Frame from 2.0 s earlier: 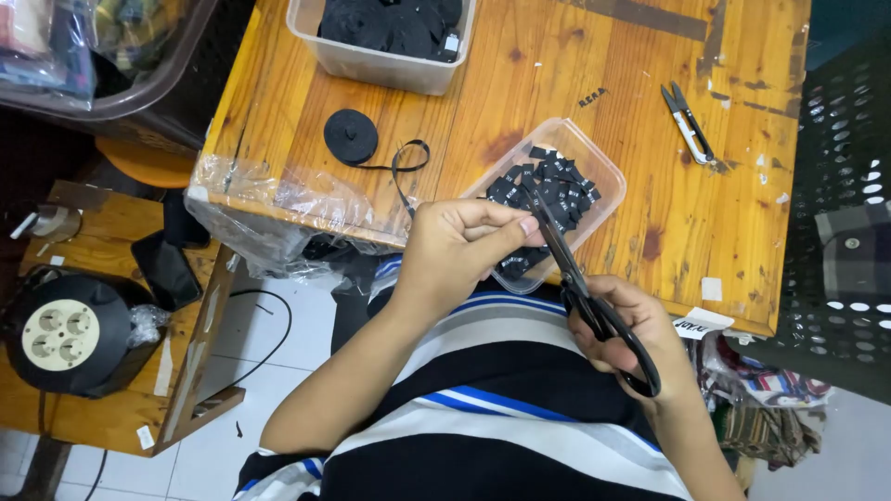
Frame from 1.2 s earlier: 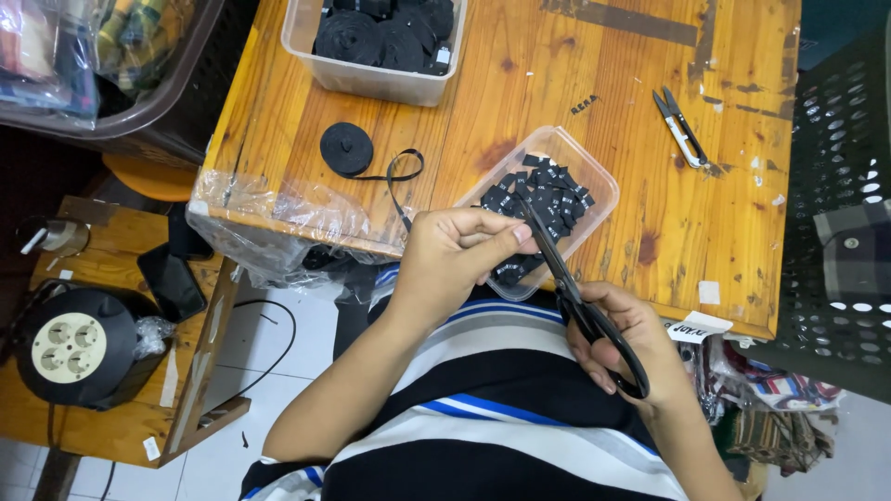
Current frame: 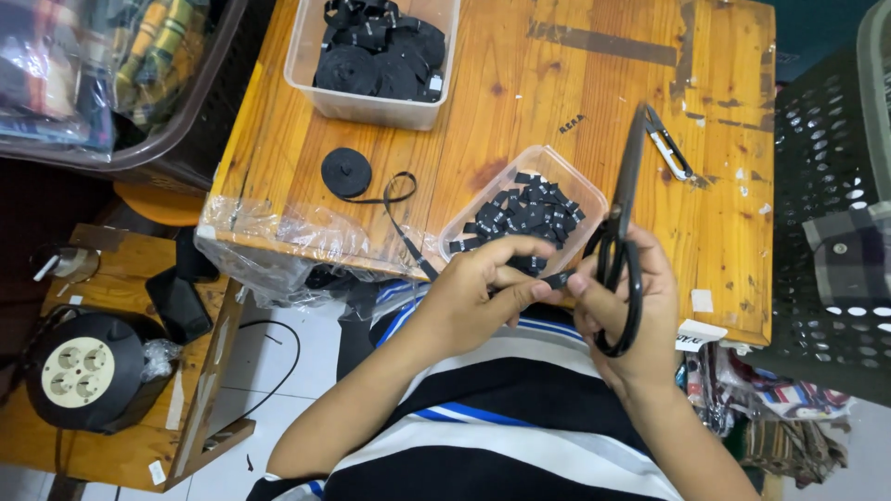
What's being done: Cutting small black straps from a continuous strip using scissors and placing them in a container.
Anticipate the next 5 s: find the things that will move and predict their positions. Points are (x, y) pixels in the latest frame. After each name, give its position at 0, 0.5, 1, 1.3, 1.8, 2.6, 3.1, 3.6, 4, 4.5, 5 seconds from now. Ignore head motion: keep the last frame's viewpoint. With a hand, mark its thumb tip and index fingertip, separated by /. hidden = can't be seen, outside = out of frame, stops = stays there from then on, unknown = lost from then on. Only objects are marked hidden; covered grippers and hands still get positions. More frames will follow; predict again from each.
large black scissors: (618, 234) (634, 262) (593, 343) (590, 335) (586, 339) (580, 335) (578, 331) (575, 330) (620, 296) (600, 253) (635, 241)
black strap strip with its roll: (416, 255) (408, 251) (397, 243) (402, 244) (402, 247) (402, 246) (404, 245) (405, 246) (408, 252) (413, 255) (417, 249)
left hand: (545, 290)/(555, 256) (538, 286)/(546, 277) (523, 266)/(529, 274) (530, 269)/(538, 280) (531, 272)/(539, 283) (529, 269)/(537, 282) (529, 267)/(537, 277) (529, 265)/(537, 273) (533, 273)/(541, 280) (548, 295)/(551, 290) (542, 288)/(551, 282)
right hand: (570, 280)/(608, 229) (658, 339)/(618, 248) (669, 421)/(589, 330) (663, 409)/(572, 329) (600, 371)/(573, 330) (591, 360)/(564, 335) (589, 358)/(564, 336) (582, 359)/(569, 342) (641, 358)/(604, 290) (556, 284)/(591, 229) (595, 282)/(632, 230)

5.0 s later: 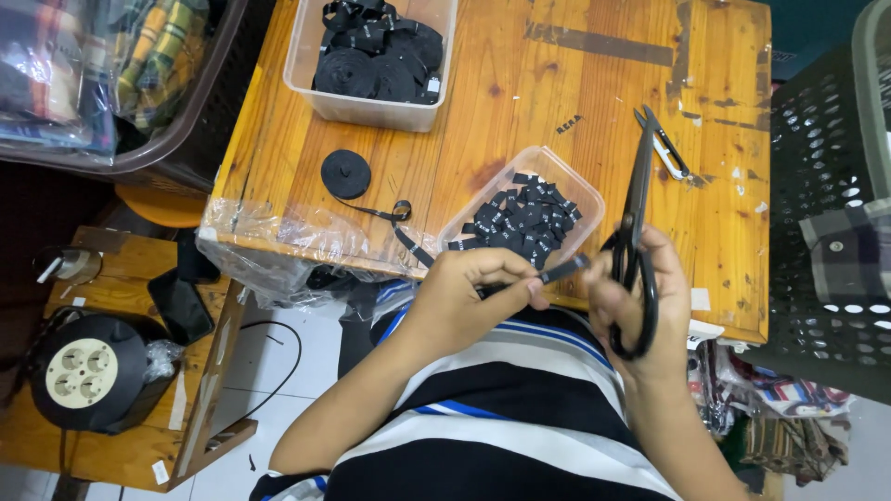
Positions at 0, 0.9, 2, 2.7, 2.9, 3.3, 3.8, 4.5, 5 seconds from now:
large black scissors: (631, 239) (586, 332) (579, 332) (576, 328) (606, 294) (610, 258) (629, 297) (583, 325) (577, 320)
left hand: (538, 287)/(547, 281) (534, 276)/(536, 280) (534, 275)/(533, 287) (533, 273)/(535, 282) (537, 272)/(545, 280) (552, 296)/(554, 299) (533, 278)/(537, 280) (536, 271)/(539, 282) (533, 269)/(536, 283)
right hand: (591, 281)/(628, 228) (646, 393)/(580, 339) (621, 372)/(577, 342) (608, 370)/(565, 338) (624, 344)/(601, 292) (563, 287)/(606, 244) (639, 368)/(611, 280) (618, 369)/(566, 312) (608, 360)/(567, 321)

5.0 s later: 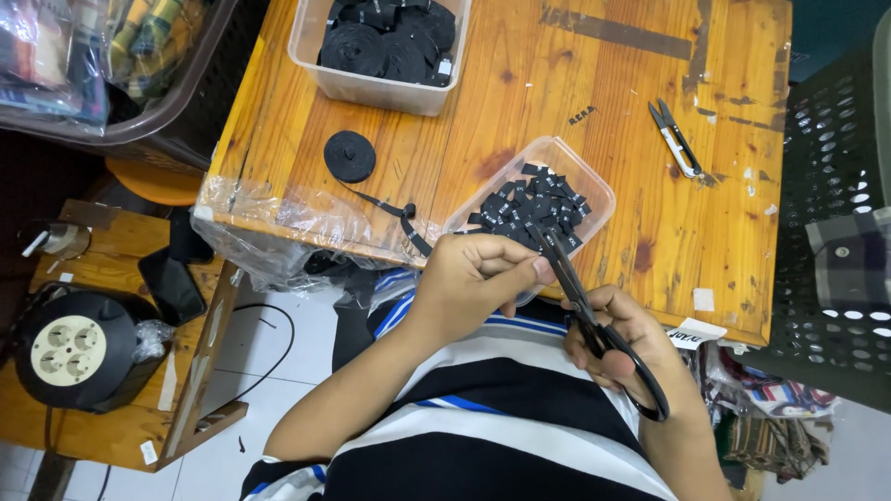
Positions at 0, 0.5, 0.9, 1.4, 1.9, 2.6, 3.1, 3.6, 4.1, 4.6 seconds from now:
large black scissors: (586, 317) (586, 317) (585, 317) (584, 318) (585, 318) (584, 318) (614, 285) (630, 247) (621, 319) (594, 317)
left hand: (547, 263)/(549, 277) (547, 265)/(550, 279) (548, 266)/(550, 277) (548, 266)/(548, 282) (546, 265)/(549, 281) (547, 266)/(550, 279) (542, 259)/(549, 261) (553, 284)/(558, 285) (529, 257)/(541, 262) (533, 260)/(540, 262)
right hand: (619, 359)/(574, 317) (615, 361)/(571, 319) (609, 358)/(565, 317) (608, 357)/(566, 317) (612, 359)/(567, 319) (612, 359)/(568, 320) (647, 326)/(598, 274) (573, 269)/(617, 228) (629, 377)/(587, 294) (619, 372)/(566, 314)

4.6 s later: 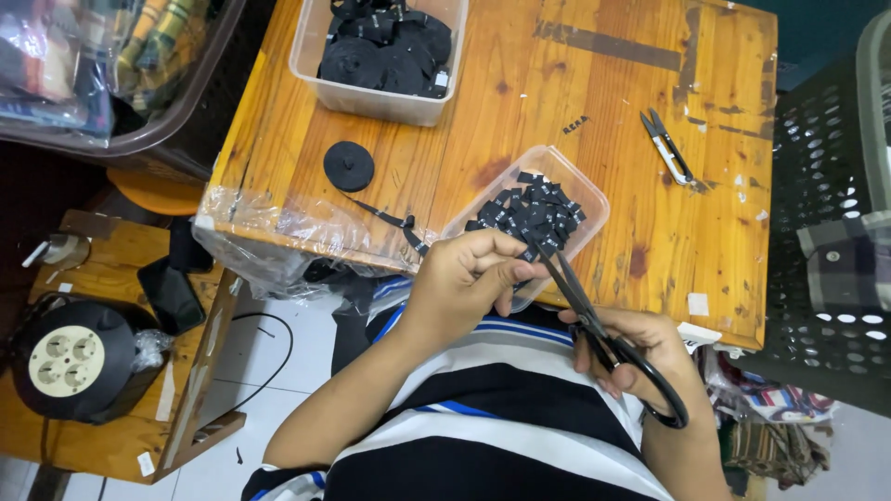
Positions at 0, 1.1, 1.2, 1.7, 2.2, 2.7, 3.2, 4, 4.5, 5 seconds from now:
large black scissors: (590, 320) (590, 330) (588, 329) (585, 328) (583, 328) (581, 328) (615, 299) (632, 237) (638, 283) (585, 316)
left hand: (530, 264)/(537, 266) (538, 276)/(542, 285) (540, 278)/(545, 280) (537, 276)/(545, 279) (538, 276)/(544, 281) (539, 274)/(544, 282) (538, 269)/(541, 264) (542, 293)/(548, 280) (526, 266)/(538, 257) (529, 263)/(538, 271)
right hand: (615, 374)/(563, 318) (610, 365)/(559, 327) (606, 361)/(559, 326) (604, 360)/(556, 329) (599, 361)/(557, 333) (590, 360)/(557, 335) (635, 335)/(591, 285) (573, 268)/(604, 227) (633, 339)/(612, 265) (615, 376)/(554, 302)

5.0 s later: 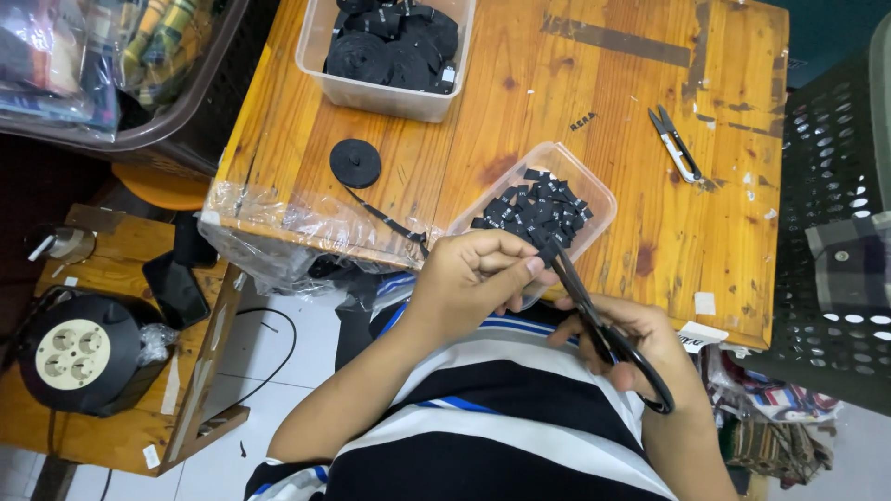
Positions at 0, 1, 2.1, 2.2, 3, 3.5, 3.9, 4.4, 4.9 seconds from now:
large black scissors: (590, 316) (584, 311) (580, 311) (580, 311) (580, 309) (585, 307) (618, 244) (634, 228) (611, 289)
black strap strip with its roll: (416, 238) (421, 237) (422, 237) (422, 237) (421, 237) (421, 237) (425, 238) (405, 241) (387, 235)
left hand: (535, 263)/(543, 270) (539, 265)/(543, 270) (542, 266)/(546, 270) (541, 265)/(546, 267) (541, 264)/(547, 269) (540, 257)/(547, 260) (546, 268)/(546, 255) (540, 283)/(543, 276) (524, 250)/(525, 240)
right hand: (621, 376)/(558, 301) (604, 349)/(552, 298) (590, 343)/(550, 295) (587, 339)/(551, 297) (586, 341)/(553, 299) (588, 340)/(555, 297) (565, 269)/(587, 228) (577, 254)/(605, 216) (633, 358)/(581, 269)

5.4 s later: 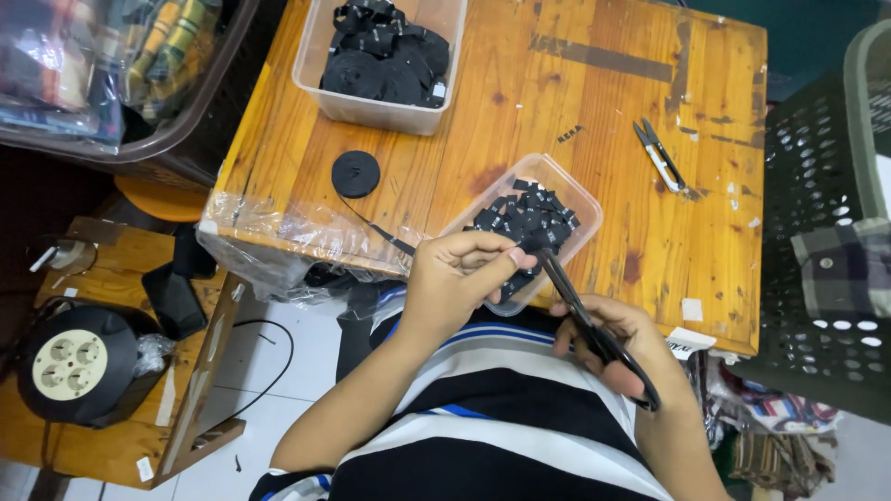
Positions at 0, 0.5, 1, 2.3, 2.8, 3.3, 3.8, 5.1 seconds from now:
large black scissors: (585, 324) (580, 319) (572, 313) (569, 312) (567, 312) (567, 313) (620, 280) (633, 295)
left hand: (523, 254)/(523, 248) (514, 248)/(514, 251) (520, 268)/(527, 266) (525, 270)/(529, 266) (525, 270)/(528, 267) (525, 272)/(529, 268) (525, 263)/(536, 268) (531, 271)/(539, 269)
right hand: (618, 390)/(554, 310) (631, 380)/(551, 308) (615, 367)/(546, 303) (587, 345)/(543, 300) (580, 347)/(541, 304) (578, 344)/(543, 302) (627, 300)/(594, 268) (636, 371)/(588, 285)

